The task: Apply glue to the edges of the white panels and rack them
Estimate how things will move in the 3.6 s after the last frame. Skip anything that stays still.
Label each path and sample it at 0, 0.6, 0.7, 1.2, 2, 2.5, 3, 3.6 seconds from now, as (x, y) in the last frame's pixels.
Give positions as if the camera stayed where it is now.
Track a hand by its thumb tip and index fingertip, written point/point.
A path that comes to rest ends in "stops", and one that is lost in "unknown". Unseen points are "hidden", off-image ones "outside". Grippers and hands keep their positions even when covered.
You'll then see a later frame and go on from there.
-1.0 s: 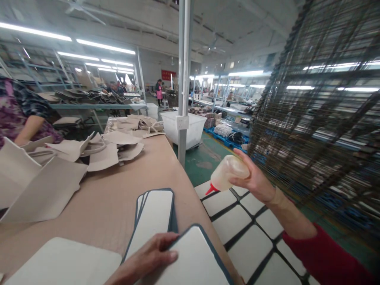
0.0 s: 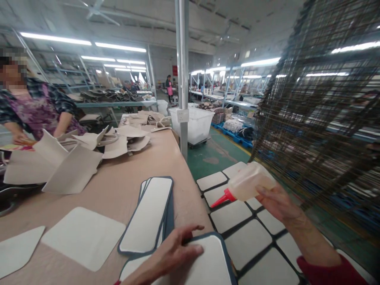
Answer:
glue bottle with red nozzle: (247, 183) (237, 175) (233, 171) (212, 156) (210, 167) (218, 170) (221, 169) (224, 169)
white panel with dark blue edging: hidden (172, 264) (158, 253) (135, 228) (124, 238) (121, 242) (121, 240) (123, 227)
right hand: (256, 183)/(250, 165) (244, 175)/(239, 157) (239, 171)/(233, 154) (217, 157)/(213, 138) (215, 171)/(210, 142) (223, 172)/(216, 143) (223, 171)/(220, 144) (227, 175)/(227, 148)

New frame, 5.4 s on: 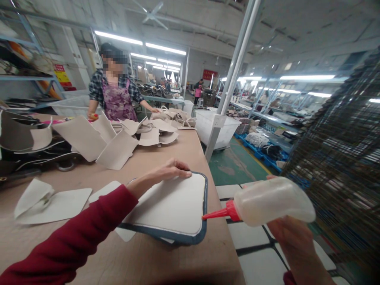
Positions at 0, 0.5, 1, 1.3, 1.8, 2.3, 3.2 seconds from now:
glue bottle with red nozzle: hidden (269, 204) (272, 205) (269, 206) (288, 169) (265, 160) (253, 166)
white panel with dark blue edging: (166, 206) (165, 205) (162, 200) (163, 200) (174, 205) (176, 207) (172, 209)
left hand: (194, 176)/(191, 180) (190, 174)/(188, 177) (185, 165)/(183, 169) (182, 162)/(180, 164) (179, 160)/(174, 166) (178, 166)/(174, 172) (175, 166)/(171, 172)

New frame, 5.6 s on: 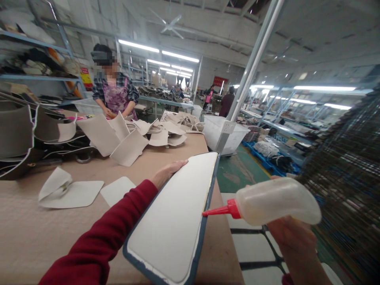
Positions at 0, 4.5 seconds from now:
glue bottle with red nozzle: (274, 202) (221, 200)
white panel with dark blue edging: (180, 211) (200, 178)
left hand: (190, 161)/(193, 163) (179, 180)/(186, 175)
right hand: (272, 207)/(275, 180) (229, 202)/(223, 196)

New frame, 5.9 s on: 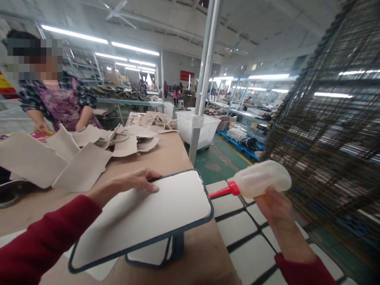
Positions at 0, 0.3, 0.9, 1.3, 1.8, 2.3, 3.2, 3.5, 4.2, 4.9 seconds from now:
glue bottle with red nozzle: (259, 180) (253, 179) (259, 183) (263, 187) (267, 192) (263, 194) (258, 197) (254, 197) (247, 199) (243, 203)
white panel with dark blue edging: hidden (145, 216) (142, 216) (140, 217) (139, 222) (137, 227) (145, 226) (148, 222) (157, 217) (163, 211)
right hand: (268, 183)/(263, 163) (262, 182)/(254, 161) (270, 187)/(254, 161) (272, 192)/(258, 165) (274, 198)/(264, 170) unknown

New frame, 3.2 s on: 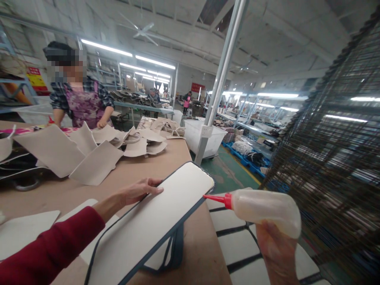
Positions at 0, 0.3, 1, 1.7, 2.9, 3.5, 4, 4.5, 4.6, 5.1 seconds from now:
glue bottle with red nozzle: (262, 208) (259, 208) (252, 209) (248, 213) hidden (256, 201) (239, 193) (289, 189) (286, 187) (270, 195)
white panel with dark blue edging: (152, 223) (154, 221) (163, 217) (169, 212) (173, 199) (171, 194) (164, 204) (158, 205) stops
left hand: (165, 192)/(174, 187) (167, 190)/(174, 186) (173, 187)/(177, 185) (178, 181)/(178, 183) (179, 175)/(175, 177) (177, 172)/(172, 173) (174, 175)/(174, 176) (166, 180)/(170, 174) stops
right hand: (262, 213)/(275, 200) (258, 213)/(271, 197) (251, 214)/(259, 197) (245, 218)/(252, 201) unknown

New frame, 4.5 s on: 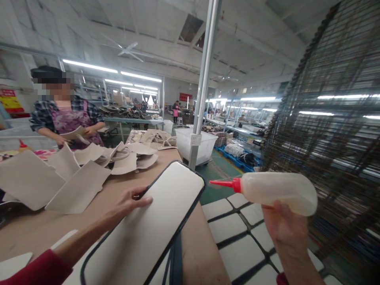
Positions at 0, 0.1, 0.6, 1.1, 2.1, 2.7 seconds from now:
glue bottle with red nozzle: (275, 191) (272, 190) (260, 199) (229, 202) (218, 194) (213, 210)
white panel with dark blue edging: (148, 227) (148, 227) (150, 227) (163, 232) (174, 225) (166, 217)
left hand: (155, 198)/(160, 190) (155, 199)/(160, 190) (155, 201)/(162, 190) (167, 203)/(168, 198) (168, 205)/(179, 189) (164, 200)/(175, 186)
right hand: (275, 195)/(286, 178) (273, 195)/(284, 175) (262, 204)/(271, 183) (231, 208)/(235, 193) (219, 202)/(227, 192) (215, 212)/(223, 199)

